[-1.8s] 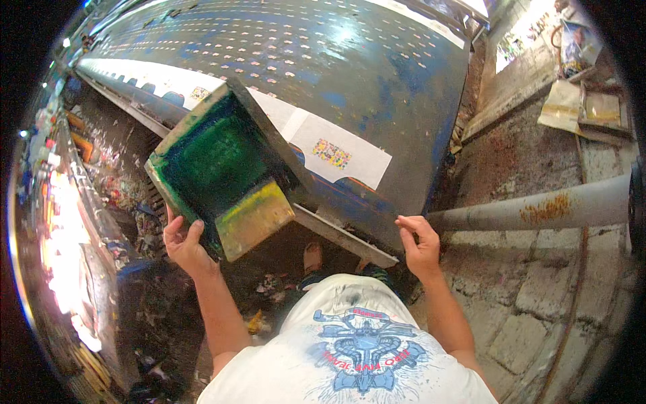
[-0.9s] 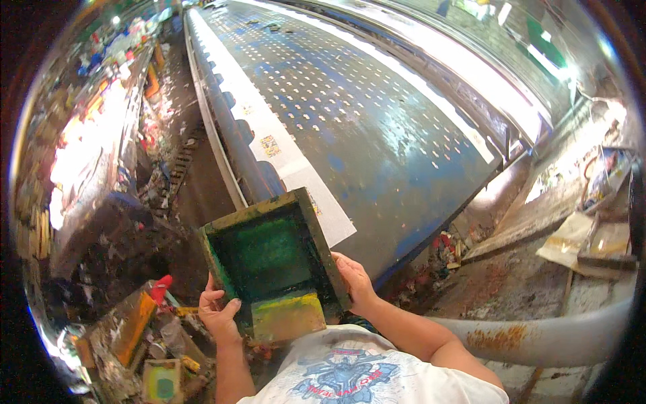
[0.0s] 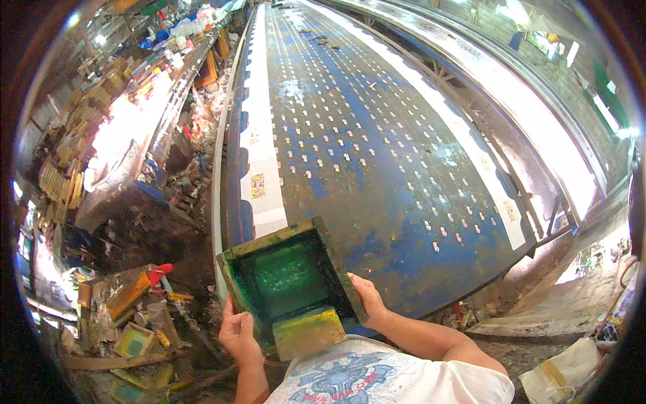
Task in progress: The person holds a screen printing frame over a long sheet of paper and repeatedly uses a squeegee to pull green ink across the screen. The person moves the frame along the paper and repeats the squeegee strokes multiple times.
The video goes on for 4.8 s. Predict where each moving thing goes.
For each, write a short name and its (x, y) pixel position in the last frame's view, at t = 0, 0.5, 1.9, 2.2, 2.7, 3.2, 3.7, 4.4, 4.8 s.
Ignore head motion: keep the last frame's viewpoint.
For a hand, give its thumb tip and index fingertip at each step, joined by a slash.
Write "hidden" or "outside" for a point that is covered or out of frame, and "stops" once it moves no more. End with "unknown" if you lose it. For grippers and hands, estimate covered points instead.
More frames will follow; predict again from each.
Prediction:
green-inked wooden screen frame: (290, 283) (346, 271) (527, 219) (537, 210) (545, 199) (541, 258) (507, 224) (502, 217) (499, 216)
yellow-stained wooden squeegee: (309, 333) (350, 321) (531, 248) (543, 237) (558, 220) (550, 264) (523, 216) (514, 211) (511, 209)
left hand: (242, 312)/(248, 315) (293, 287)/(297, 293) (507, 217)/(508, 216) (524, 212)/(526, 204) (543, 219)/(543, 208) (538, 294)/(535, 295) (521, 247)/(522, 246) (513, 239)/(514, 239) (510, 237)/(511, 237)
right hand: (352, 275)/(336, 276) (403, 277)/(388, 272) (552, 231)/(544, 226) (558, 221)/(550, 217) (561, 192)/(555, 190) (546, 226)/(533, 230) (511, 194)/(500, 193) (501, 186)/(493, 187) (499, 184)/(492, 185)

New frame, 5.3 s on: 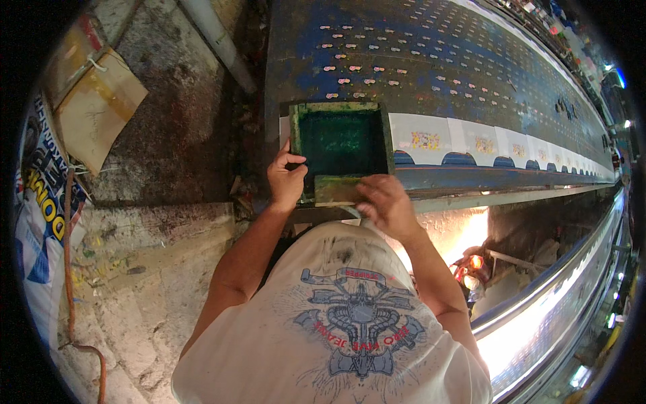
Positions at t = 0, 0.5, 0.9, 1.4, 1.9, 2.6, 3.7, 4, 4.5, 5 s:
green-inked wooden screen frame: (340, 154) (341, 147) (340, 152) (340, 147) (340, 147) (340, 147) (342, 151) (341, 151) (406, 147) (420, 151)
yellow-stained wooden squeegee: (344, 190) (343, 175) (337, 120) (343, 177) (341, 189) (340, 194) (347, 188) (345, 190) (411, 184) (427, 187)
left hand: (304, 164)/(303, 161) (300, 160)/(298, 154) (296, 156)/(294, 148) (288, 148)/(283, 134) unknown
right hand: (368, 200)/(365, 182) (362, 178)/(348, 170) (356, 129)/(338, 119) (358, 190)/(340, 172) (350, 204)/(343, 186) (365, 189)/(353, 176) (394, 175)/(397, 162) (389, 183)/(390, 169) (442, 181)/(445, 169) (458, 186)/(459, 174)

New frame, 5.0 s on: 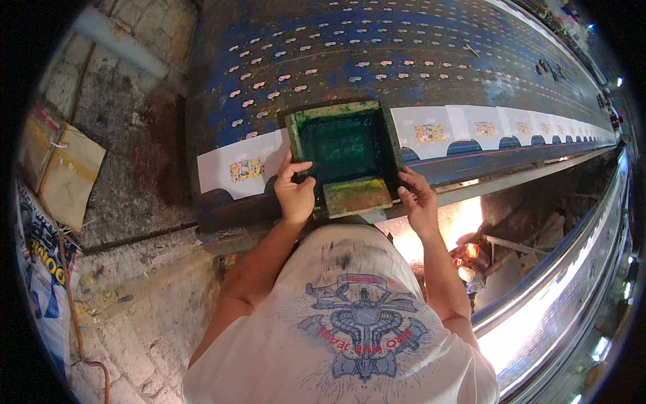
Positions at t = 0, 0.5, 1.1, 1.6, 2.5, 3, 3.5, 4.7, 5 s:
green-inked wooden screen frame: (346, 157) (345, 158) (341, 152) (342, 153) (345, 155) (365, 149) (422, 143) stops
yellow-stained wooden squeegee: (357, 196) (356, 196) (348, 188) (342, 134) (352, 193) (375, 191) (432, 178) (440, 173) (435, 136)
left hand: (308, 178)/(309, 167) (308, 178)/(307, 170) (304, 175)/(303, 169) (307, 172)/(306, 169) (310, 176)/(311, 171) (325, 170)/(328, 166) (385, 160)/(388, 154) (390, 156)/(392, 149) (390, 151)/(390, 139)
right hand: (398, 188)/(400, 173) (399, 189)/(401, 176) (369, 199)/(352, 186) (360, 136)/(347, 131) (367, 207)/(350, 190) (416, 181)/(416, 165) (468, 181)/(464, 168) (453, 180)/(441, 170) (448, 138)/(438, 133)

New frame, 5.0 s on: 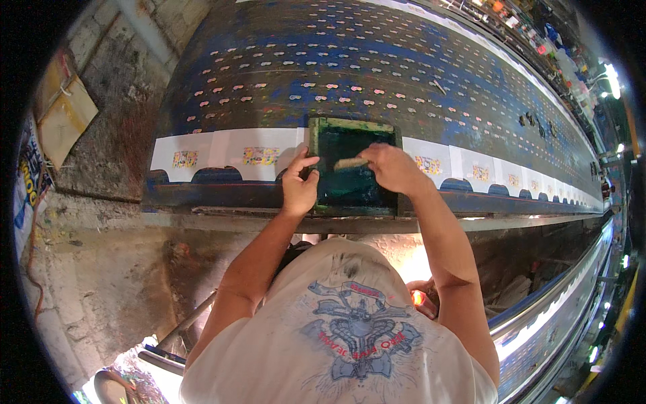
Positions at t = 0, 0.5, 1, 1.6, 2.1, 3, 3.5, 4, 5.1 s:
green-inked wooden screen frame: (353, 167) (356, 168) (355, 168) (399, 170) (422, 174) (424, 175) (420, 170) (420, 173) (429, 174)
yellow-stained wooden squeegee: (358, 162) (356, 165) (354, 203) (400, 206) (422, 207) (426, 208) (427, 203) (428, 145) (427, 208)
left hand: (315, 171)/(317, 159) (317, 173)/(320, 163) (319, 179)/(320, 161) (361, 180)/(368, 168) (385, 185)/(389, 172) (388, 186)/(392, 178) (386, 184)/(387, 179) (390, 182)/(393, 179) (391, 185)/(396, 178)
right hand: (373, 166)/(363, 159) (374, 176)/(355, 160) (362, 220)/(352, 200) (437, 206)/(435, 196) (459, 211)/(456, 199) (460, 211)/(462, 200) (439, 210)/(431, 202) (440, 151)/(430, 142) (452, 210)/(456, 196)

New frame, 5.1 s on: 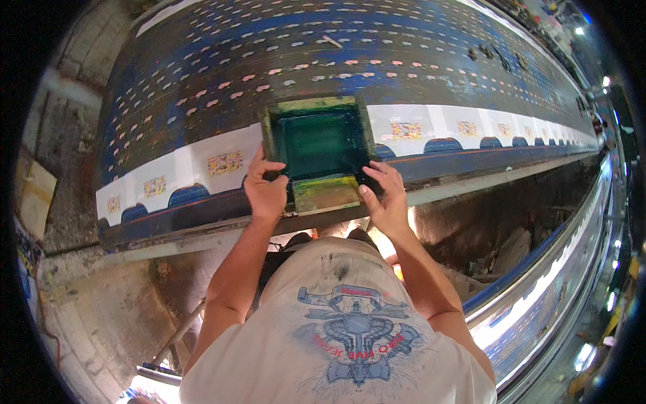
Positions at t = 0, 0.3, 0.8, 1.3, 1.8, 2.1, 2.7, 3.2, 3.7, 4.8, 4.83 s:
green-inked wooden screen frame: (321, 151) (361, 139) (404, 139) (405, 142) (408, 142) (405, 141) (399, 138) (409, 141) (408, 139) (462, 139) (462, 139)
yellow-stained wooden squeegee: (327, 194) (369, 181) (412, 177) (414, 176) (416, 175) (412, 177) (413, 170) (404, 114) (412, 154) (464, 169) (465, 168)
left hand: (283, 175)/(282, 168) (320, 163)/(322, 156) (368, 160)/(369, 154) (370, 159)/(371, 154) (372, 158)/(373, 155) (369, 161)/(369, 155) (365, 159)/(365, 148) (368, 148)/(366, 131) (375, 154)/(368, 132) (428, 153)/(431, 141) (430, 154)/(434, 142)
right hand: (361, 189)/(363, 170) (413, 176)/(409, 163) (458, 170)/(447, 162) (460, 171)/(448, 163) (458, 173)/(448, 163) (452, 173)/(447, 165) (430, 177)/(419, 166) (422, 119)/(408, 111) (431, 161)/(413, 149) (491, 169)/(486, 159) (493, 169)/(488, 159)

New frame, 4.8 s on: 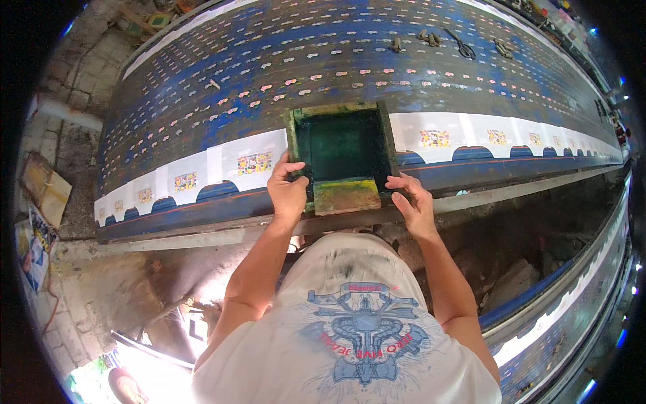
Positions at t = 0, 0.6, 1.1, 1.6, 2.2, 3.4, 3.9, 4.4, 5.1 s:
green-inked wooden screen frame: (342, 157) (347, 154) (345, 155) (352, 151) (354, 153) (353, 154) (353, 154) (351, 154) (429, 146)
yellow-stained wooden squeegee: (346, 195) (347, 191) (354, 191) (344, 176) (356, 154) (344, 123) (352, 174) (357, 192) (435, 180)
left hand: (304, 178)/(303, 165) (305, 177)/(302, 166) (307, 176)/(304, 167) (313, 172)/(302, 147) (313, 162)/(300, 137) (313, 166)/(301, 142) (313, 165)/(300, 143) (313, 178)/(313, 154) (390, 164)/(391, 145)
right hand: (391, 194)/(389, 180) (400, 199)/(394, 184) (385, 204)/(384, 188) (362, 186)/(345, 172) (370, 156)/(358, 151) (367, 128)/(348, 119) (377, 180)/(354, 170) (378, 196)/(376, 175) (468, 183)/(467, 169)

